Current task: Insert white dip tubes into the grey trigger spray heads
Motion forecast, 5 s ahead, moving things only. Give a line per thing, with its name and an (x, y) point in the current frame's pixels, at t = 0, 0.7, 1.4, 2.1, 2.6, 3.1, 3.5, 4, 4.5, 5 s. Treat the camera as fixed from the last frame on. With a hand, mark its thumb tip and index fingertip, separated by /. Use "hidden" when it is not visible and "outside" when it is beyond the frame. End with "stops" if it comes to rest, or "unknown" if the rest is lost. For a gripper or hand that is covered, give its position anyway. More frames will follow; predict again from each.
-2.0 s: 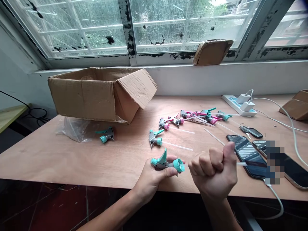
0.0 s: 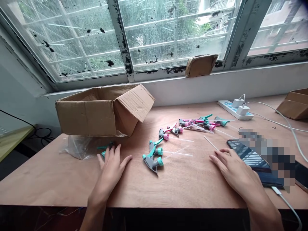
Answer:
grey and teal trigger spray head: (108, 148) (123, 156) (163, 172) (182, 185) (180, 183) (180, 184) (180, 184) (178, 183) (176, 182) (176, 181)
white dip tube: (211, 144) (205, 154) (223, 121) (201, 147) (197, 161) (189, 159) (188, 161) (181, 161) (178, 160) (182, 160)
left hand: (129, 154)/(121, 145) (133, 157)/(119, 140) (174, 180)/(169, 160) (185, 190)/(183, 182) (186, 190)/(183, 176) (185, 189)/(186, 177) (182, 189)/(189, 181) (180, 186)/(188, 179) (179, 185)/(188, 177) (179, 183)/(182, 171)
right hand: (213, 155)/(213, 156) (218, 164)/(214, 162) (219, 132)/(210, 132) (200, 148)/(190, 164) (197, 150)/(205, 176) (191, 149)/(200, 174) (191, 152)/(198, 179) (184, 153)/(190, 181) (180, 152)/(184, 179) (183, 147)/(190, 173)

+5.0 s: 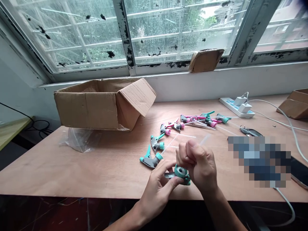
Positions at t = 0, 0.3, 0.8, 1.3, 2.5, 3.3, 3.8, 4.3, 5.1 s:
grey and teal spray head with dip tube: (151, 162) (151, 162) (151, 162) (151, 162) (151, 162) (151, 162) (151, 162) (133, 151) (127, 153)
grey and teal trigger spray head: (180, 174) (178, 171) (176, 170) (174, 168) (181, 172) (181, 172) (183, 172) (156, 146) (155, 147)
white dip tube: (197, 151) (200, 149) (200, 150) (199, 150) (215, 163) (217, 166) (213, 164) (175, 149) (175, 143)
grey and teal spray head with dip tube: (155, 143) (155, 143) (155, 143) (155, 143) (155, 143) (155, 143) (155, 143) (153, 133) (148, 130)
left hand: (182, 176)/(184, 165) (181, 177)/(182, 168) (178, 173)/(177, 168) (178, 171)/(178, 167) (184, 179)/(186, 168) (184, 178)/(185, 170) (182, 178)/(183, 169) (158, 158)/(159, 144) (158, 161)/(156, 142)
right hand: (189, 140)/(195, 166) (207, 132)/(212, 156) (197, 133)/(203, 160) (198, 134)/(201, 160) (226, 142)/(220, 168) (220, 145)/(217, 173) (239, 152)/(222, 153) (184, 165)/(180, 153) (218, 154)/(222, 148)

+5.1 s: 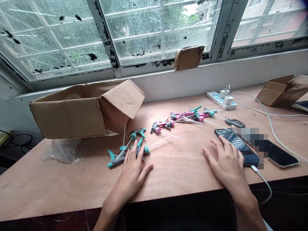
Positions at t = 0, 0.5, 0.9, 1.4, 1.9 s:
right hand: (206, 148)/(210, 141) (204, 149)/(204, 146) stops

